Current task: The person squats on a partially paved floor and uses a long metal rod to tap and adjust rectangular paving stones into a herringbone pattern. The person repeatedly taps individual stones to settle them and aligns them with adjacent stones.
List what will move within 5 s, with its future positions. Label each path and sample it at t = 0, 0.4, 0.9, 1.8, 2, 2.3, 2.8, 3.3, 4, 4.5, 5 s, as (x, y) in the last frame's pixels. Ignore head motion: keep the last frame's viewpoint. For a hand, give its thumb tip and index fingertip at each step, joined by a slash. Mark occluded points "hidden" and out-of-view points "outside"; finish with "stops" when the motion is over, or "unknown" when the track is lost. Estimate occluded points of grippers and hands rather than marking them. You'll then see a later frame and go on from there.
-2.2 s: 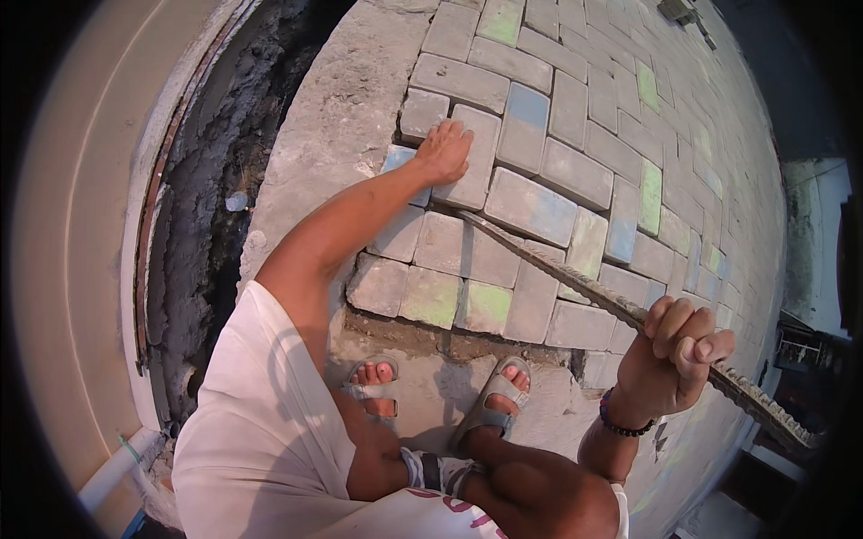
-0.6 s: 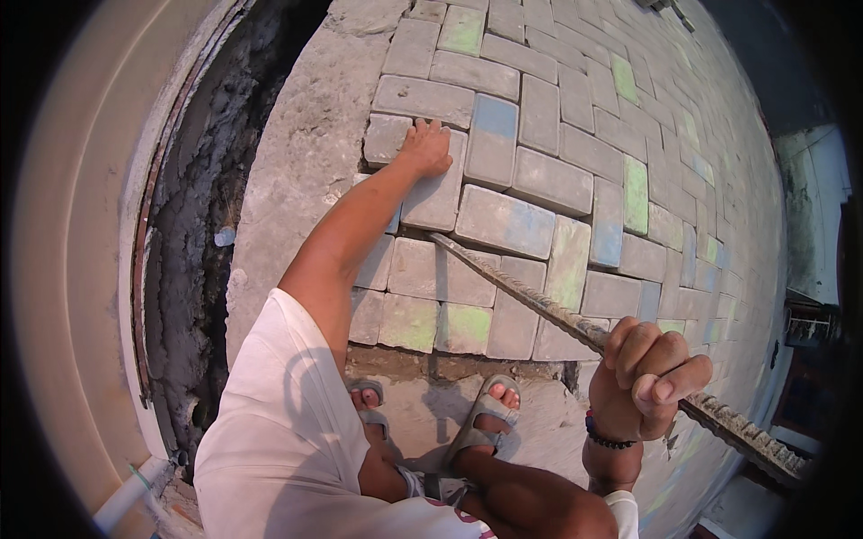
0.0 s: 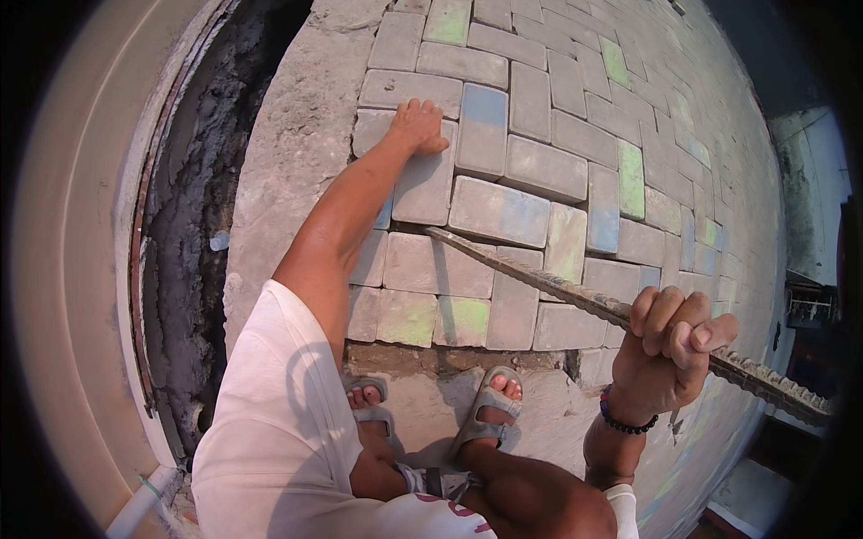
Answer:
ribbed metal crowbar: (600, 305) (661, 272) (586, 373) (657, 350) (661, 324) (625, 271) (538, 365) (535, 358) (565, 381) (610, 384) (601, 405)
left hand: (440, 139)/(433, 118) (437, 142)/(431, 122) (471, 207)/(490, 176) (468, 222)/(490, 183) (438, 179)/(443, 137) (400, 173)/(398, 137) (390, 158)/(378, 124) (400, 140)/(375, 112) (379, 159)/(384, 122) (380, 221)/(394, 184) (366, 223)/(390, 184)
right hand: (682, 336)/(702, 348) (789, 285)/(799, 282) (642, 506)/(642, 508) (746, 416)/(749, 425) (799, 390)/(804, 394) (786, 285)/(796, 287) (616, 463)/(617, 471) (604, 484)/(608, 486) (619, 467)/(624, 468) (742, 488)/(735, 498) (732, 475)/(730, 483)

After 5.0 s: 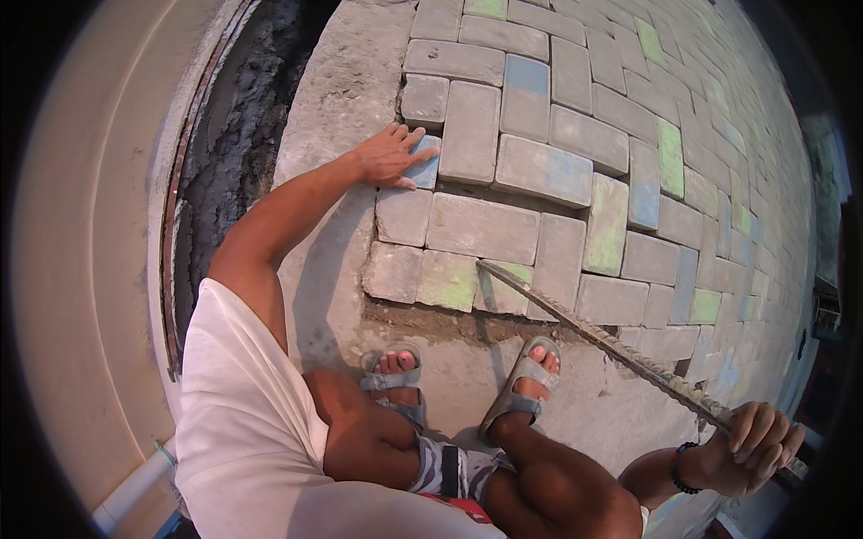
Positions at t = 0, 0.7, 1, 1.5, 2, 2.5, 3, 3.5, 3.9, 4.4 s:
ribbed metal crowbar: (647, 368) (644, 353) (642, 262) (603, 171) (522, 328) (488, 15) (516, 189) (510, 317) (569, 162) (453, 10)
blue square paving stone: (418, 162) (418, 162) (418, 162) (406, 159) (399, 162) (390, 156) (386, 158) (387, 160) (409, 157) (392, 159)
left hand: (409, 185)/(434, 148) (408, 179)/(429, 141) (391, 178)/(411, 134) (396, 183)/(414, 143) (399, 177)/(399, 135) (404, 178)/(398, 139) (404, 179)/(398, 138) (396, 165)/(396, 134) (409, 154)/(414, 132) (405, 161)/(416, 141)
right hand: (775, 449)/(772, 460) (789, 432)/(780, 448) (831, 327)/(825, 353) (798, 141)/(800, 163) (682, 471)/(682, 466) unknown

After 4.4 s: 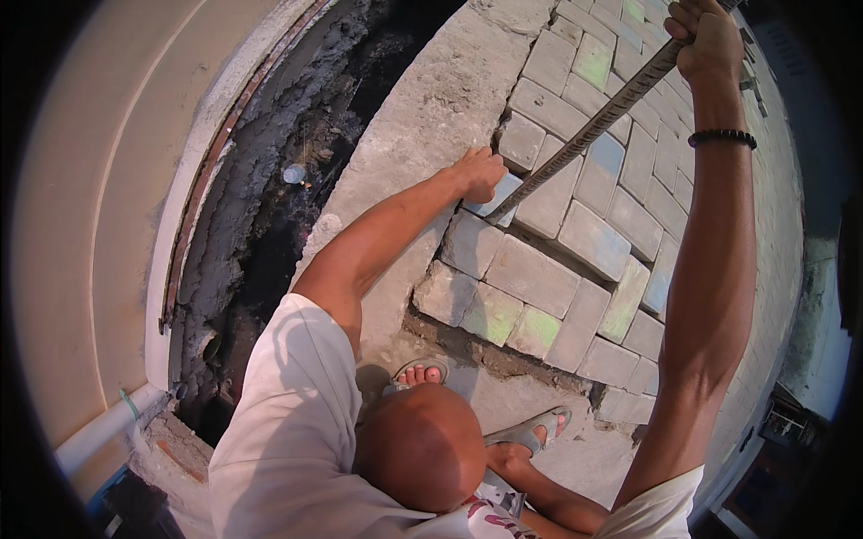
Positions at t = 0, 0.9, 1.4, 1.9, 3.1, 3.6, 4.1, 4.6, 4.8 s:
ribbed metal crowbar: (620, 104) (645, 320) (634, 328) (653, 182) (621, 329) (587, 379) (548, 375) (637, 373) (643, 375)
blue square paving stone: (494, 193) (507, 195) (503, 193) (504, 189) (504, 191) (506, 183) (509, 183) (502, 187) (504, 191)
left hand: (485, 190)/(499, 174) (479, 196)/(480, 172) (470, 207)/(474, 190) (474, 201)/(478, 187) (473, 200)/(477, 183) (474, 194)/(478, 176) (480, 199)/(478, 175) (527, 189)/(531, 158) (526, 190)/(527, 163)
right hand: outside (764, 383)/(775, 383) (750, 382)/(761, 390) (773, 127)/(780, 133) (716, 387)/(722, 399) (642, 449)/(645, 455) (576, 472)/(581, 475) (757, 476)/(752, 491) (767, 478)/(758, 496)

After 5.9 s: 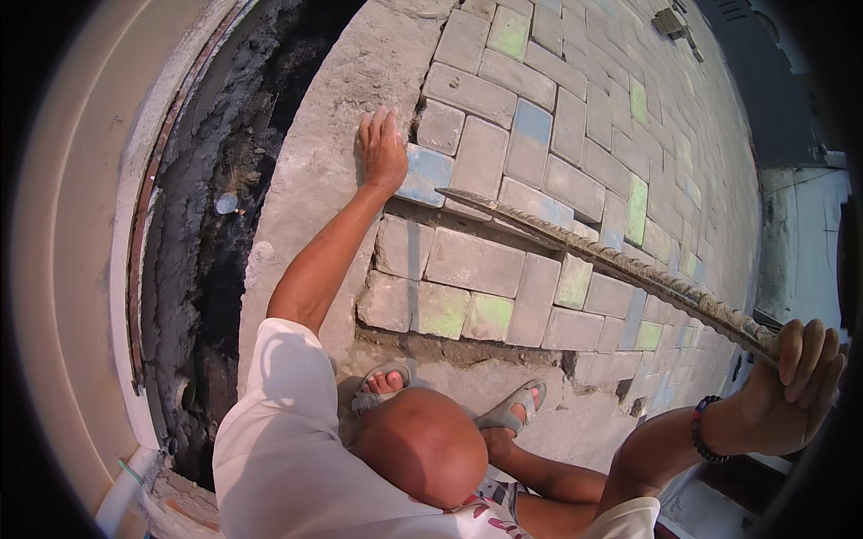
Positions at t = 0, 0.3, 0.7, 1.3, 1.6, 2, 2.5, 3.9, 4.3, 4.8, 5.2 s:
ribbed metal crowbar: (661, 283) (619, 222) (652, 265) (696, 421) (684, 405) (702, 369) (695, 393) (710, 340) (706, 353) (679, 395) (679, 389)
green rectangular paving stone: (576, 269) (576, 269) (576, 269) (576, 269) (576, 269) (576, 269) (584, 271) (554, 254) (560, 254) (565, 254) (568, 254)
left hand: (405, 134)/(398, 110) (409, 201)/(411, 165) (413, 205)/(419, 167) (510, 255)/(542, 231) (525, 237)/(554, 211) (521, 237)/(552, 210) (537, 256)/(561, 227) (549, 298)/(566, 279) stops

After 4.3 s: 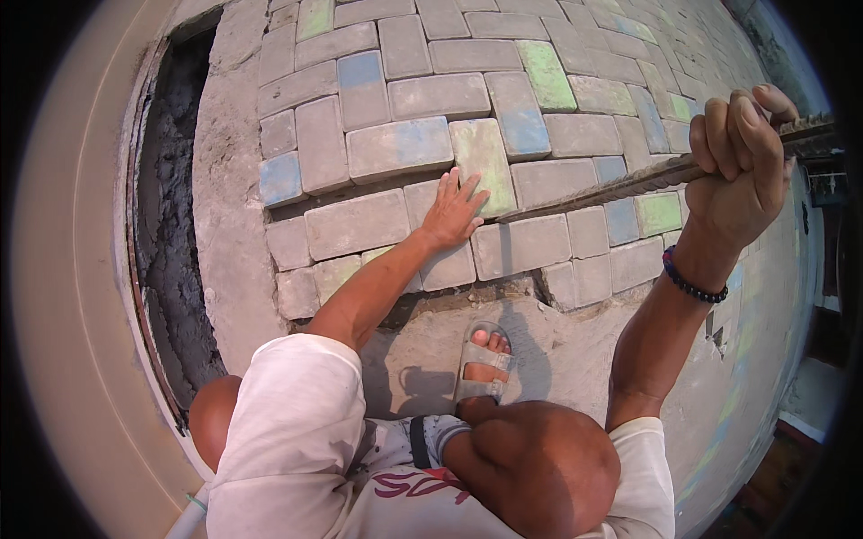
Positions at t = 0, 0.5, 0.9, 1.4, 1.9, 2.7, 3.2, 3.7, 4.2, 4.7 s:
ribbed metal crowbar: (647, 179) (654, 281) (638, 270) (637, 267) (650, 282) (708, 263) (707, 277) (684, 231) (688, 227) (700, 234)
left hand: (479, 219)/(487, 192) (480, 216)/(488, 190) (482, 214)/(490, 190) (477, 212)/(489, 193) (473, 208)/(487, 193) (497, 217)/(498, 187) (522, 212)/(534, 181) (520, 211)/(529, 181) (525, 201)/(536, 183) (526, 210)/(535, 181)
right hand: (749, 106)/(757, 95) (766, 319)/(778, 316) (748, 314)/(765, 314) (738, 304)/(755, 302) (727, 302)/(743, 306) (787, 288)/(797, 286) (782, 312)/(792, 310) (763, 249)/(776, 237) (768, 242)/(780, 238) (780, 261)/(790, 254)

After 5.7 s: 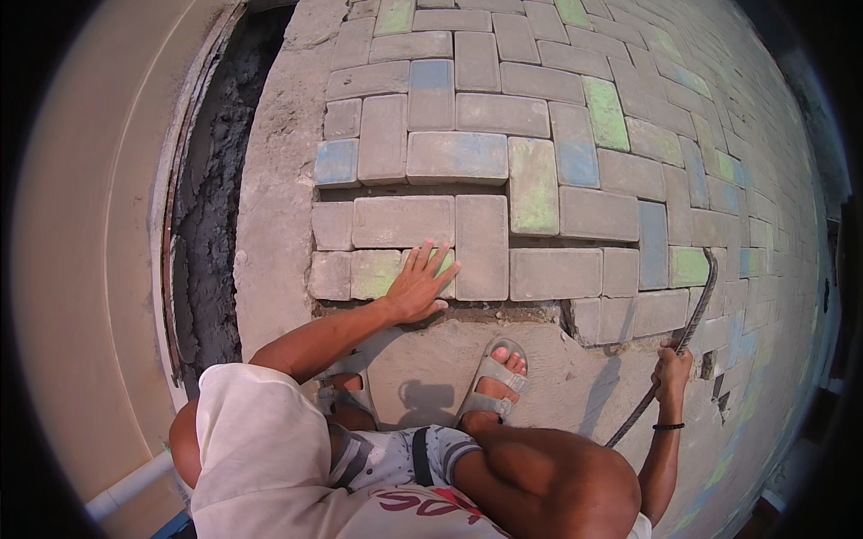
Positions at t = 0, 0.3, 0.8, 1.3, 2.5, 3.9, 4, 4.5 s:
ribbed metal crowbar: (670, 364) (654, 346) (635, 342) (701, 344) (589, 433) (524, 423) (524, 441) (519, 436)
left hand: (443, 304)/(458, 263) (466, 306)/(477, 260) (472, 299)/(496, 266) (467, 281)/(477, 234) (476, 209)/(473, 195) (500, 249)/(505, 214) (523, 350)/(550, 323) (523, 452)/(521, 447)
right hand: (663, 350)/(665, 345) (637, 343)/(638, 337) (623, 335)/(623, 330) (664, 336)/(665, 325) (670, 513)/(675, 512) (560, 513)/(548, 520) (560, 509)/(548, 518) (569, 538)/outside

